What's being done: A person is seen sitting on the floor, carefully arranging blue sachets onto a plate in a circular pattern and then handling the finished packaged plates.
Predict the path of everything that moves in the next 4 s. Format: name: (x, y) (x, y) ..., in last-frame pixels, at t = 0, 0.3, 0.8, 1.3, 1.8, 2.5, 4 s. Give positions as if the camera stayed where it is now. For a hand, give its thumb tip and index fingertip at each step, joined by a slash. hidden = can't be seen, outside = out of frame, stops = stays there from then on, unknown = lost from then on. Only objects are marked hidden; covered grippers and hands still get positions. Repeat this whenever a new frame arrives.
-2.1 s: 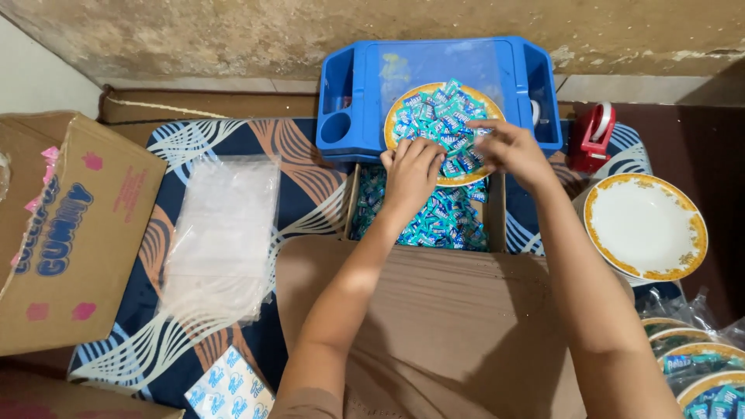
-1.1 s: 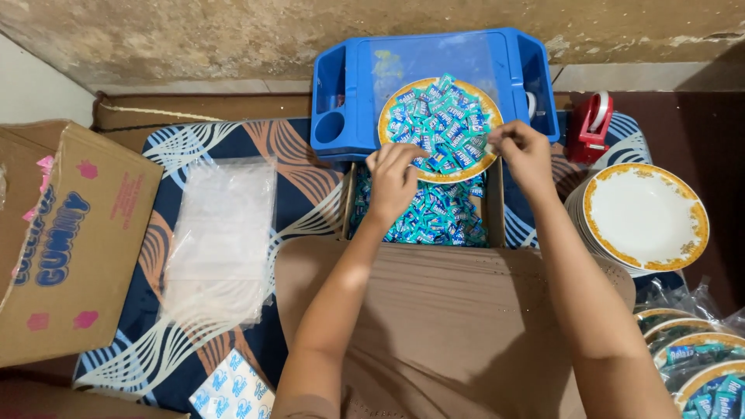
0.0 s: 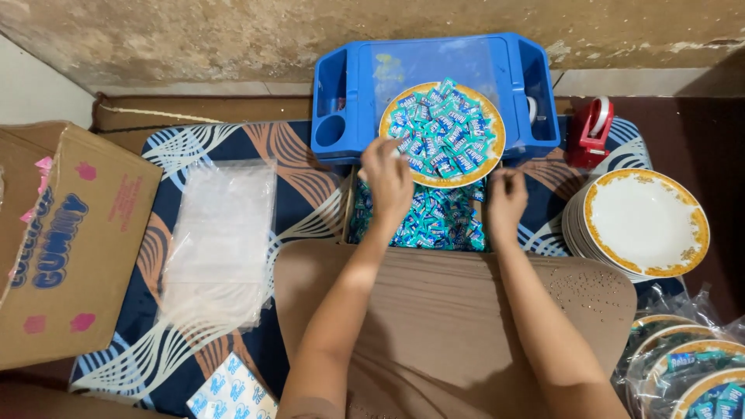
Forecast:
blue candy sachet: hidden hidden hidden (464, 212) (471, 211) hidden (491, 180)
left hand: (404, 155)/(406, 143) (417, 231)/(409, 208) (414, 231)/(411, 218) (407, 216)/(403, 206) (400, 210)/(403, 208) (407, 221)/(405, 210) (372, 169)/(365, 160)
right hand: (496, 176)/(493, 175) (439, 232)/(449, 202) (450, 239)/(445, 226) (453, 213)/(454, 212) (468, 211)/(463, 202) (449, 230)/(453, 216) (483, 181)/(488, 191)

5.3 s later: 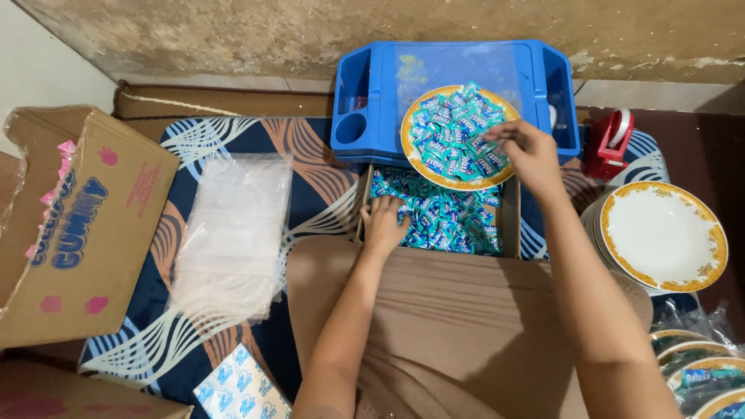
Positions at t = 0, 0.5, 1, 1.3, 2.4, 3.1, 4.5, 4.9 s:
blue candy sachet: hidden hidden hidden hidden (467, 220) (474, 216) hidden (517, 141)
left hand: (405, 217)/(404, 207) (419, 241)/(421, 225) (400, 207)/(404, 203) (396, 204)/(397, 198) (444, 160)/(458, 152) (398, 172)/(398, 154) (410, 233)/(406, 222) (405, 226)/(407, 222)
right hand: (505, 143)/(491, 131) (453, 231)/(463, 211) (455, 234)/(458, 225) (462, 221)/(464, 216) (462, 226)/(461, 221) (479, 217)/(480, 214) (539, 160)/(542, 152) (514, 143)/(515, 136)

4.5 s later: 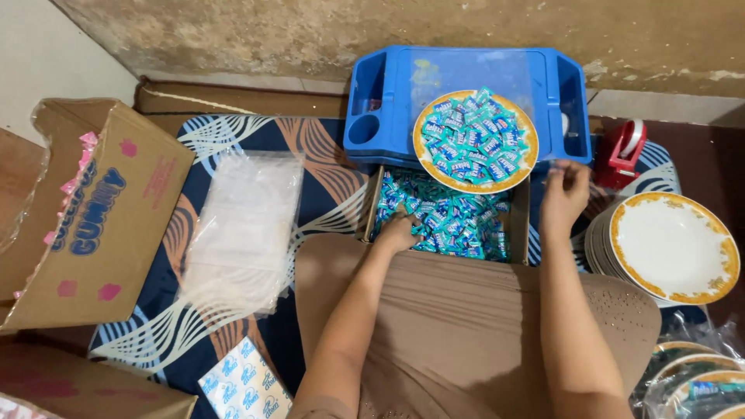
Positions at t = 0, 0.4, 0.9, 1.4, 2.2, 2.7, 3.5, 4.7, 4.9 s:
clear plastic bag: (473, 79) (473, 79) (473, 79) (473, 79) (473, 79) (473, 79) (478, 93) stops
blue candy sachet: hidden (534, 152) (500, 126) hidden hidden hidden hidden hidden hidden
left hand: (421, 238)/(417, 228) (416, 232)/(418, 228) (410, 214)/(411, 210) (410, 214)/(410, 212) (417, 130)/(418, 126) (418, 129)/(429, 124) (429, 146)/(433, 136) (436, 137)/(433, 138) (433, 141)/(435, 137)
right hand: (556, 171)/(559, 164) (531, 154)/(532, 147) (498, 138)/(505, 122) (532, 129)/(536, 134) (519, 161)/(526, 146) (529, 171)/(544, 155) (503, 170)/(506, 156) (471, 158)/(473, 149) (481, 169)/(488, 137)

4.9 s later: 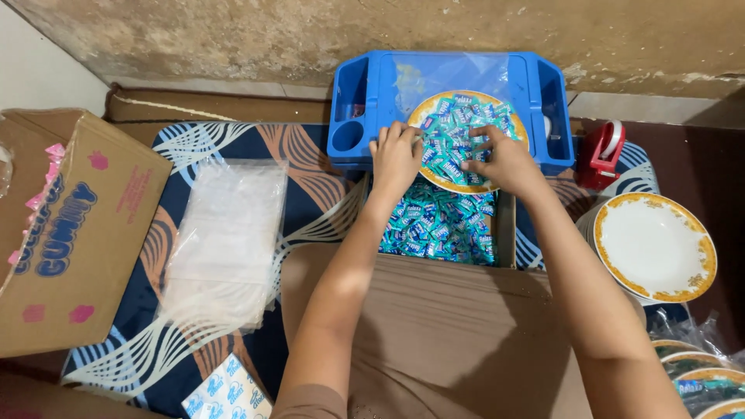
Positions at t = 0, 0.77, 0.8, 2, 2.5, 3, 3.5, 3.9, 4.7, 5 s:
gold-rimmed plate filled with blue sachets: (467, 141) (466, 141) (466, 142) (467, 138) (487, 133) (485, 126) (458, 113) (449, 111) (450, 113) (454, 134)
clear plastic bag: (455, 94) (456, 96) (455, 96) (455, 98) (470, 105) (481, 121) (463, 154) (449, 154) (451, 154) (453, 170)
left hand: (418, 143)/(420, 138) (418, 138)/(411, 143) (419, 138)/(412, 143) (413, 152)/(395, 126) (441, 174)/(440, 149) (431, 189)/(429, 172) (401, 244)/(397, 226) (388, 217)/(389, 206) (392, 156)/(393, 156) (393, 169)/(398, 167)
right hand: (466, 169)/(471, 138) (430, 189)/(434, 157) (428, 187)/(433, 155) (498, 169)/(508, 160) (489, 173)/(520, 172) (495, 165)/(515, 152) (464, 151)/(487, 133) (441, 229)/(443, 197) (501, 154)/(502, 161) (515, 167)/(522, 170)

